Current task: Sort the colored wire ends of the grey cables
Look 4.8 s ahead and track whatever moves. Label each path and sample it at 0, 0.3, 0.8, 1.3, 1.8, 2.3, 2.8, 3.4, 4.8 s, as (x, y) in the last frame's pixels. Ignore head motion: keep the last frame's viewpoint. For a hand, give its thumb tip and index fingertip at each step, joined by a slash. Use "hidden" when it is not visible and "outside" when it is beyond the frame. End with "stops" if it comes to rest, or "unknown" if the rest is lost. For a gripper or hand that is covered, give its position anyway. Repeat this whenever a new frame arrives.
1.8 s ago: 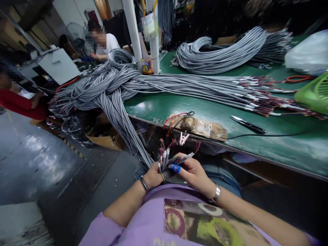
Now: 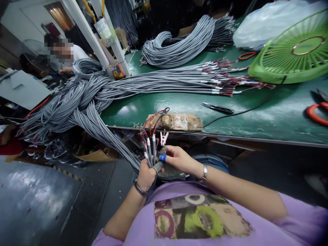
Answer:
bunch of grey cables with colored wire ends: (152, 153) (144, 153) (142, 151) (149, 144) (153, 142) (153, 142) (147, 144) (149, 143) (144, 150)
left hand: (165, 162)/(163, 167) (159, 156)/(161, 166) (158, 155)/(157, 167) (164, 154)/(159, 161) (165, 153)/(160, 156) (166, 154)/(160, 157) (162, 152)/(158, 158) (160, 156)/(159, 156) (161, 157)/(159, 163)
right hand: (158, 158)/(162, 158) (160, 155)/(166, 157) (161, 158)/(165, 159) (166, 132)/(162, 141) (164, 130)/(162, 137) (167, 128)/(162, 139) (165, 132)/(162, 139) (165, 130)/(161, 137) (172, 140)/(164, 147)

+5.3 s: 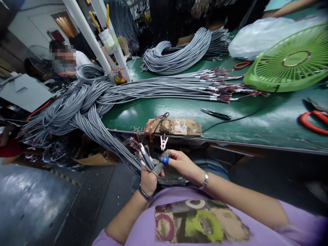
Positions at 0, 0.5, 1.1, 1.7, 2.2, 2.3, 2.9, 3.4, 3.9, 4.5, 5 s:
bunch of grey cables with colored wire ends: (147, 160) (143, 156) (146, 149) (147, 148) (143, 156) (142, 156) (147, 158) (148, 158) (143, 154) (150, 148) (145, 152)
left hand: (162, 162)/(163, 175) (160, 158)/(159, 168) (163, 155)/(160, 162) (164, 155)/(161, 163) (159, 158)/(159, 167) (159, 158)/(159, 167) (161, 158)/(162, 169) (162, 161)/(164, 171) (161, 158)/(159, 167) (166, 156)/(163, 162) (163, 157)/(161, 167)
right hand: (160, 160)/(164, 162) (162, 158)/(166, 161) (166, 136)/(159, 144) (163, 135)/(159, 140) (166, 135)/(160, 141) (165, 136)/(160, 141) (160, 155)/(162, 155) (160, 157)/(165, 160) (169, 139)/(165, 148) (165, 136)/(162, 142) (165, 135)/(161, 141)

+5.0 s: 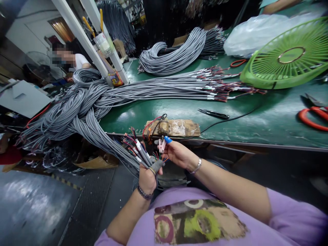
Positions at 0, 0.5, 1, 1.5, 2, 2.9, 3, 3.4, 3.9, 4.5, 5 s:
right hand: (163, 137)/(160, 143) (164, 135)/(159, 143) (164, 138)/(159, 145) (164, 135)/(159, 143) (167, 135)/(160, 144) (164, 136)/(159, 143) (165, 136)/(159, 143) (164, 139)/(159, 145) (163, 137)/(160, 143) (168, 137)/(162, 145) (161, 159)/(163, 161)

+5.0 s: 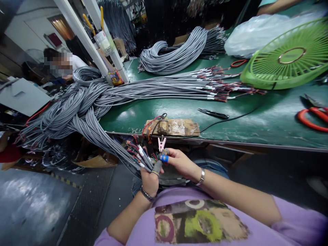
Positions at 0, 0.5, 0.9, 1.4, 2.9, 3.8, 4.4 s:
bunch of grey cables with colored wire ends: (146, 160) (147, 159) (144, 157) (147, 151) (147, 152) (148, 153) (150, 150)
left hand: (160, 161)/(162, 170) (162, 162)/(164, 172) (160, 160)/(161, 170) (163, 156)/(162, 161) (162, 156)/(163, 163) (161, 159)/(161, 167) (164, 158)/(164, 163)
right hand: (161, 158)/(162, 160) (160, 158)/(164, 162) (164, 157)/(167, 161) (164, 136)/(160, 145) (163, 138)/(161, 142) (166, 137)/(162, 144) (163, 136)/(157, 141)

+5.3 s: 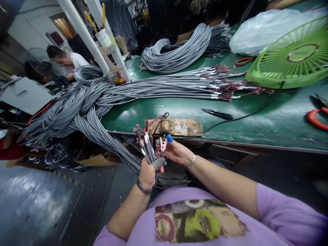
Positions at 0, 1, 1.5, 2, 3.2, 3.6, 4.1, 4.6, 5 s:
bunch of grey cables with colored wire ends: (149, 150) (153, 159) (154, 158) (147, 159) (148, 152) (147, 155) (141, 155) (148, 154) (146, 155)
left hand: (164, 159)/(164, 163) (167, 166)/(167, 175) (167, 166)/(166, 177) (161, 162)/(165, 170) (164, 156)/(165, 162) (164, 159)/(165, 163) (157, 155)/(160, 160) (161, 156)/(164, 164) (161, 157)/(164, 165)
right hand: (165, 135)/(160, 141) (166, 161)/(169, 162) (162, 163)/(166, 165) (162, 160)/(167, 162) (164, 136)/(161, 143) (167, 134)/(161, 144) (164, 137)/(162, 144) (164, 138)/(162, 143) (166, 136)/(162, 143)

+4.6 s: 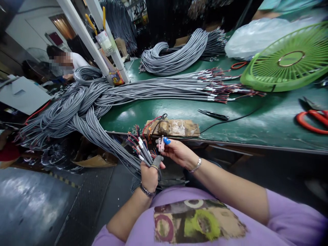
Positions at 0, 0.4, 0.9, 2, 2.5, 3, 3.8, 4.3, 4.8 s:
bunch of grey cables with colored wire ends: (146, 154) (145, 155) (138, 157) (127, 162) (157, 163) (143, 160) (150, 161) (146, 160) (151, 159)
left hand: (159, 156)/(163, 164) (160, 157)/(162, 165) (154, 162)/(154, 157) (144, 163)/(150, 167) (169, 172)/(166, 185) (159, 162)/(162, 173) (167, 166)/(164, 169) (161, 162)/(164, 173) (164, 165)/(165, 173)
right hand: (162, 138)/(161, 143) (165, 136)/(161, 143) (171, 142)/(169, 147) (162, 174)/(162, 174) (162, 167)/(168, 168) (160, 162)/(166, 164) (160, 163)/(166, 164) (161, 160)/(166, 164) (156, 164)/(161, 164)

